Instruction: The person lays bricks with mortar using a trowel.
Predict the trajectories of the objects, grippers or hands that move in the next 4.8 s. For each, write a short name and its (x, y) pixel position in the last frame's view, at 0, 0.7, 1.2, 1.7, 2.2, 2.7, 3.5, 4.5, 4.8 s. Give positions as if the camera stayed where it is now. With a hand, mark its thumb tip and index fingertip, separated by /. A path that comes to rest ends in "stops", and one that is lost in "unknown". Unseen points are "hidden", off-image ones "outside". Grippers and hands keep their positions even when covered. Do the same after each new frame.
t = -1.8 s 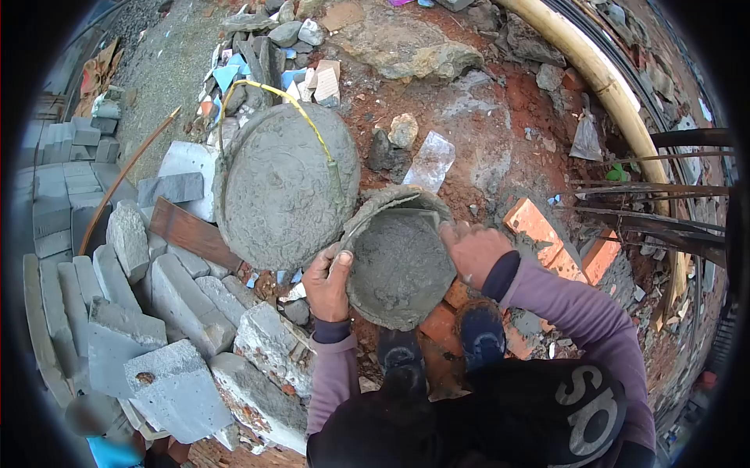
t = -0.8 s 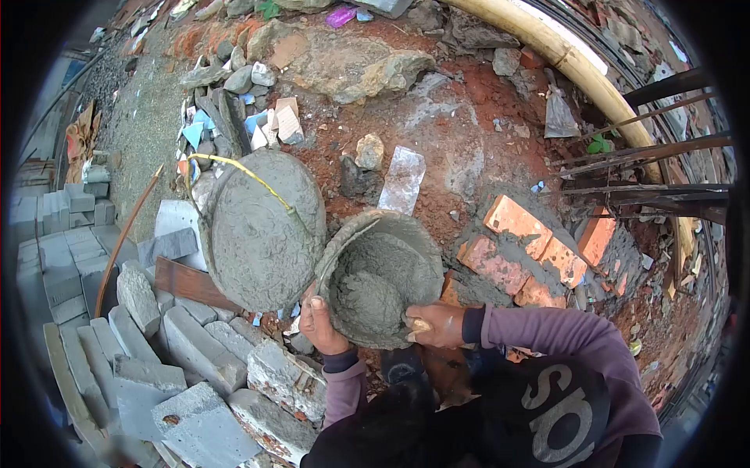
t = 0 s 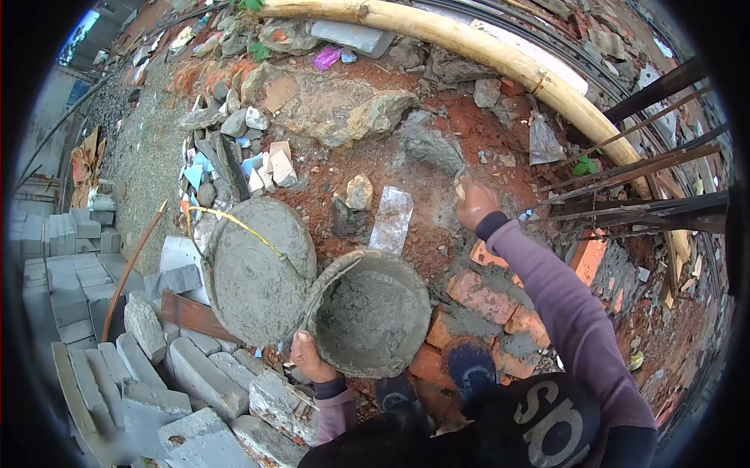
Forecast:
small mortar-coated bucket: (368, 314) (370, 313) (369, 314) (368, 313) (373, 315) (362, 322) (368, 320) (359, 330) (364, 328)
trowel with wooden handle: (437, 153) (422, 166) (446, 172) (436, 162) (445, 204) (396, 278) (409, 287) (382, 325) (384, 323)
left hand: (301, 335)/(318, 326) (301, 333)/(317, 323) (300, 336)/(314, 330) (300, 335)/(305, 325) (300, 334)/(314, 320) (304, 334)/(311, 321) (297, 341)/(311, 318) (304, 354)/(314, 329) (309, 353)/(316, 329)
right hand: (461, 201)/(466, 188) (427, 174)/(432, 187) (450, 193)/(444, 207) (435, 172)/(437, 190) (446, 221)/(444, 234) (446, 309)/(447, 293) (466, 328)/(457, 316) (440, 330)/(423, 318) (433, 342)/(417, 331)

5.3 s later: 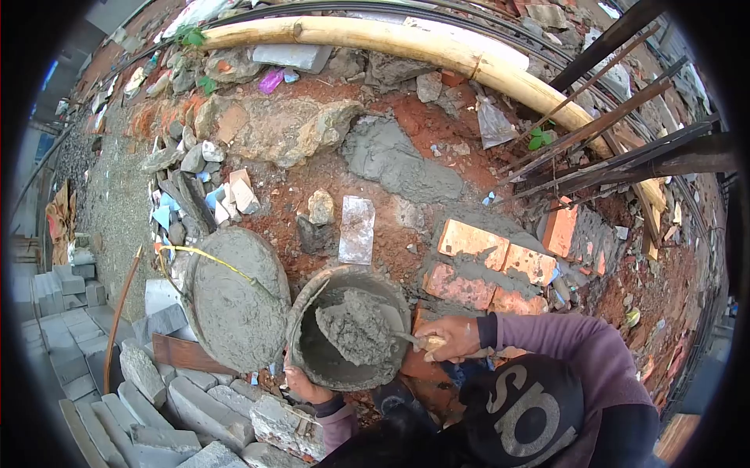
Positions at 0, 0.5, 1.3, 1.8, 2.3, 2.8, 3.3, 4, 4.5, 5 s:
trowel with wooden handle: (369, 328) (407, 212) (384, 242) (359, 297) (356, 348) (377, 183) (364, 170) (339, 320) (365, 335) (365, 323)
left hand: (291, 368)/(294, 342) (285, 370)/(294, 343) (283, 357)/(294, 332) (295, 367)/(300, 342) (291, 367)/(294, 335) (280, 364)/(286, 336) (283, 360)/(294, 335) (292, 357)/(296, 332) (302, 358)/(308, 336) (292, 366)/(303, 334)
right hand: (431, 359)/(419, 351) (427, 230)/(413, 244) (419, 281)/(420, 283) (405, 306)/(396, 300) (407, 364)/(399, 360) (420, 221)/(414, 211) (383, 189)/(393, 196) (394, 332)/(382, 321) (422, 327)/(404, 315) (413, 332)/(401, 321)

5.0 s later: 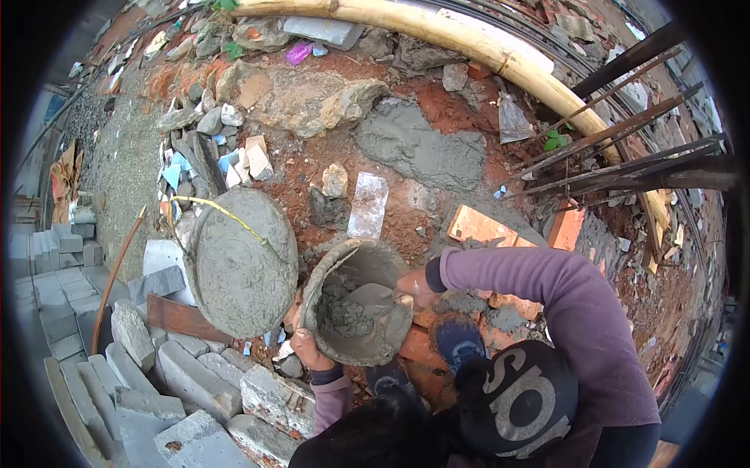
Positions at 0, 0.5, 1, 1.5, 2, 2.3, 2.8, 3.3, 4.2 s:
small mortar-coated bucket: (355, 302) (355, 295) (353, 298) (360, 295) (383, 313) (390, 311) (399, 301) (372, 286) (367, 314)
trowel with wooden handle: (370, 297) (364, 317) (443, 147) (392, 290) (392, 261) (390, 297) (385, 326) (433, 239) (427, 155)
left hand: (294, 332)/(308, 301) (285, 330)/(298, 300) (282, 329)/(295, 306) (307, 313)/(315, 309) (335, 325)/(338, 319) (318, 351)/(323, 328) (313, 339)/(325, 308) (298, 327)/(311, 311) (309, 348)/(314, 337)
right hand: (418, 311)/(406, 300) (422, 341)/(404, 335) (487, 203)/(459, 203) (454, 313)/(445, 304) (428, 304)/(427, 297) (440, 327)/(438, 313) (437, 357)/(423, 353) (486, 301)/(458, 286) (426, 170)/(408, 178)

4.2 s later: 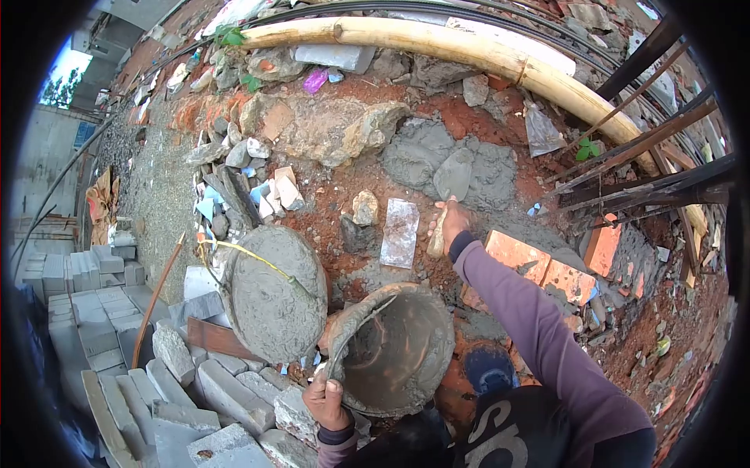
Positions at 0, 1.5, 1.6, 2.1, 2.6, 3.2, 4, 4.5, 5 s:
small mortar-coated bucket: (388, 350) (403, 352) (394, 354) (390, 326) (387, 333) (378, 342) (383, 308) (381, 314) (283, 360)
trowel with wooden handle: (454, 179) (413, 314) (409, 342) (389, 350) (496, 181) (462, 286) (470, 266) (491, 146) (626, 260)
left hand: (330, 382)/(337, 370) (345, 370)/(358, 370) (340, 371)/(353, 362) (321, 364)/(329, 349) (317, 361)/(331, 359) (358, 364)/(351, 343) (318, 338)/(332, 333) (307, 338)/(325, 331) (199, 350)/(224, 347)
right hand: (453, 196)/(436, 204) (462, 350)/(463, 338) (458, 372)/(458, 362) (455, 377)/(434, 376) (522, 242)/(533, 218) (521, 334)/(520, 317) (540, 338)/(509, 321) (493, 229)/(503, 204) (555, 370)/(562, 330)

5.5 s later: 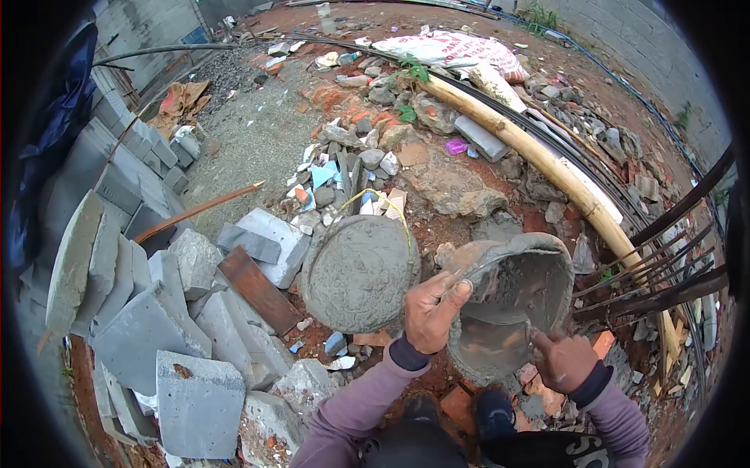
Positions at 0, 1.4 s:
small mortar-coated bucket: (507, 304) (520, 317)
trowel with wooden handle: (504, 316) (486, 340)
left hand: (465, 286)/(471, 278) (484, 298)/(486, 303)
right hand: (544, 363)/(538, 333) (526, 378)/(498, 380)

